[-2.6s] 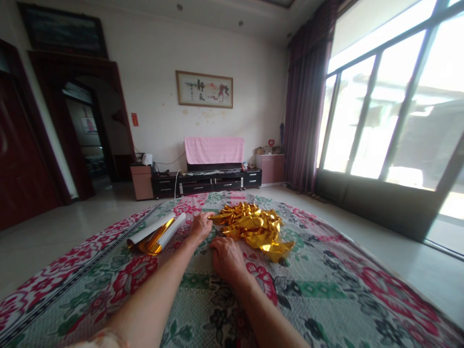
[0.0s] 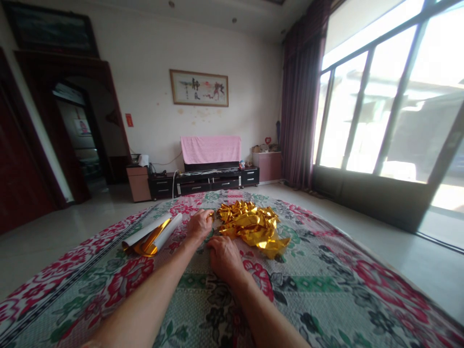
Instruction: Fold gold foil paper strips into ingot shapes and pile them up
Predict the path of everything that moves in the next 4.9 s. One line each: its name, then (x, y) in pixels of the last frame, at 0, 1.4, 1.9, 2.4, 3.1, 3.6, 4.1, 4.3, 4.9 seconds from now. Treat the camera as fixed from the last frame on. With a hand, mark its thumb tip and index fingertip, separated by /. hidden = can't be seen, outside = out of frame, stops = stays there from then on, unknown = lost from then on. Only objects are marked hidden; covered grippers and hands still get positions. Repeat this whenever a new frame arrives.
folded gold foil ingot: (221, 215) (225, 216) (227, 215) (228, 216) (215, 225) (215, 220) stops
left hand: (208, 217)/(213, 212) (216, 219)/(223, 215) (222, 216)/(229, 211) (225, 217)/(230, 215) (204, 224)/(205, 220) (205, 221)/(206, 221) (204, 220)/(207, 223) (205, 219)/(207, 224) (209, 219)/(208, 226)

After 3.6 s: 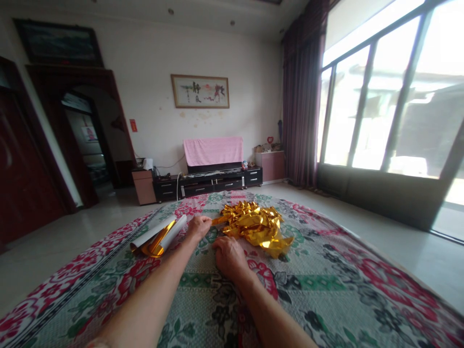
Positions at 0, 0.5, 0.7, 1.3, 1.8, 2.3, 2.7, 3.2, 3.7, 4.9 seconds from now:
gold foil sheet with white back: hidden hidden hidden hidden hidden (174, 226) (174, 229) (175, 227) (176, 223) (192, 253)
left hand: (209, 222)/(210, 222) (208, 221)/(211, 224) (209, 220)/(211, 225) (213, 220)/(212, 227) (210, 217)/(211, 224) (175, 229)/(177, 226) (166, 232)/(165, 239) (167, 235)/(169, 239) (174, 227)/(171, 228) (200, 250)/(196, 256)
right hand: (220, 250)/(212, 250) (220, 251)/(213, 251) (220, 250)/(213, 251) (220, 250)/(213, 251) (220, 250)/(213, 251) (207, 259)/(196, 257) (207, 260)/(200, 263) (207, 260)/(198, 262) unknown

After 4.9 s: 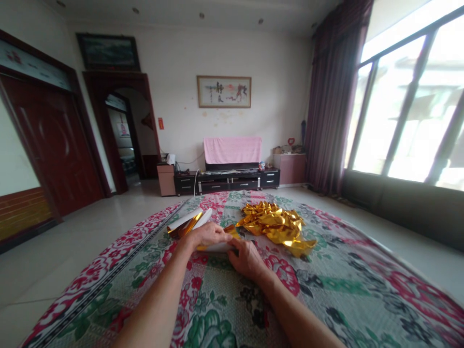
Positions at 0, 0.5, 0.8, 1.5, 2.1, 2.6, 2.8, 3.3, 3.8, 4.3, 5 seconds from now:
gold foil sheet with white back: (220, 242) (223, 252) (224, 248) (225, 248) (229, 239) (230, 244) (229, 246) (233, 249) (231, 253) (228, 248) (228, 237)
left hand: (227, 239)/(223, 244) (208, 248)/(220, 250) (218, 238)/(221, 231) (216, 243)/(216, 243) (220, 236)/(219, 234) (218, 244)/(220, 241) (217, 246)/(219, 244) (220, 248)/(227, 244) (218, 265)/(223, 260) (220, 250)/(222, 244) (221, 234)/(220, 227)
right hand: (232, 252)/(228, 252) (245, 257)/(238, 257) (245, 250)/(240, 250) (242, 250)/(237, 242) (246, 236)/(237, 234) (249, 245)/(244, 246) (248, 249)/(246, 242) (242, 252)/(240, 241) (246, 264)/(241, 260) (244, 245)/(241, 249) (242, 237)/(245, 223)

